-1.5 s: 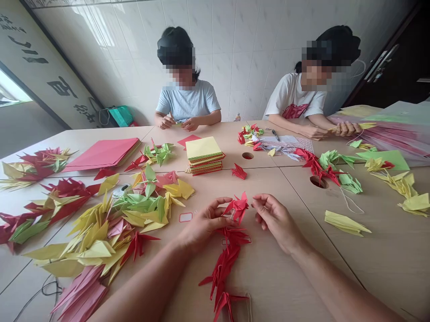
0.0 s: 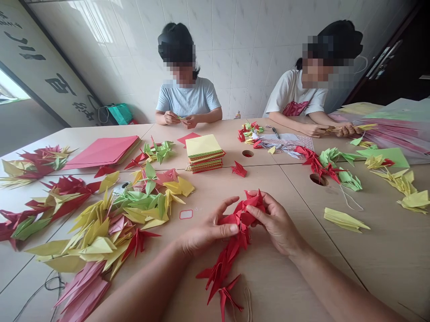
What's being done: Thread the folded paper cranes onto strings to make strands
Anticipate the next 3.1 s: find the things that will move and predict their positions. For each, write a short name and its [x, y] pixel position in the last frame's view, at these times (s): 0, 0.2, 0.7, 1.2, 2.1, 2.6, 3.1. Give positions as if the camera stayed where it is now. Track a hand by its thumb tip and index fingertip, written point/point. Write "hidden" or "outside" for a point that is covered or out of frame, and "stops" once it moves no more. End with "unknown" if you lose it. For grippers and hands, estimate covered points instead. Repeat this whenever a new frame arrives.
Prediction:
strand of red paper cranes: [232, 243] [229, 242] [225, 237] [225, 238] [226, 235] [227, 238] [237, 241]
left hand: [239, 226]/[240, 200] [241, 233]/[239, 199] [235, 222]/[235, 202] [236, 222]/[235, 200] [236, 220]/[236, 198] [243, 225]/[236, 200] [244, 223]/[239, 211]
right hand: [249, 205]/[247, 193] [253, 200]/[252, 190] [258, 203]/[257, 186] [251, 209]/[243, 208] [247, 218]/[238, 217] [252, 211]/[254, 218] [244, 214]/[244, 220]

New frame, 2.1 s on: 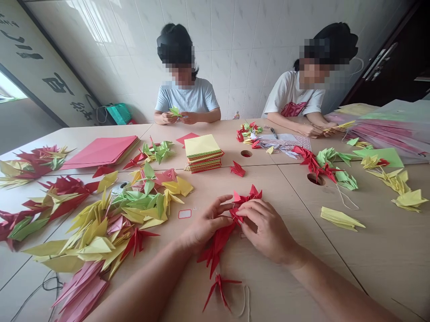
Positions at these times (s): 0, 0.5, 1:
strand of red paper cranes: [224, 234] [225, 236] [235, 240]
left hand: [234, 219]/[234, 198] [240, 224]/[234, 199] [241, 221]/[237, 211]
right hand: [245, 217]/[236, 217] [250, 211]/[252, 218] [241, 213]/[242, 219]

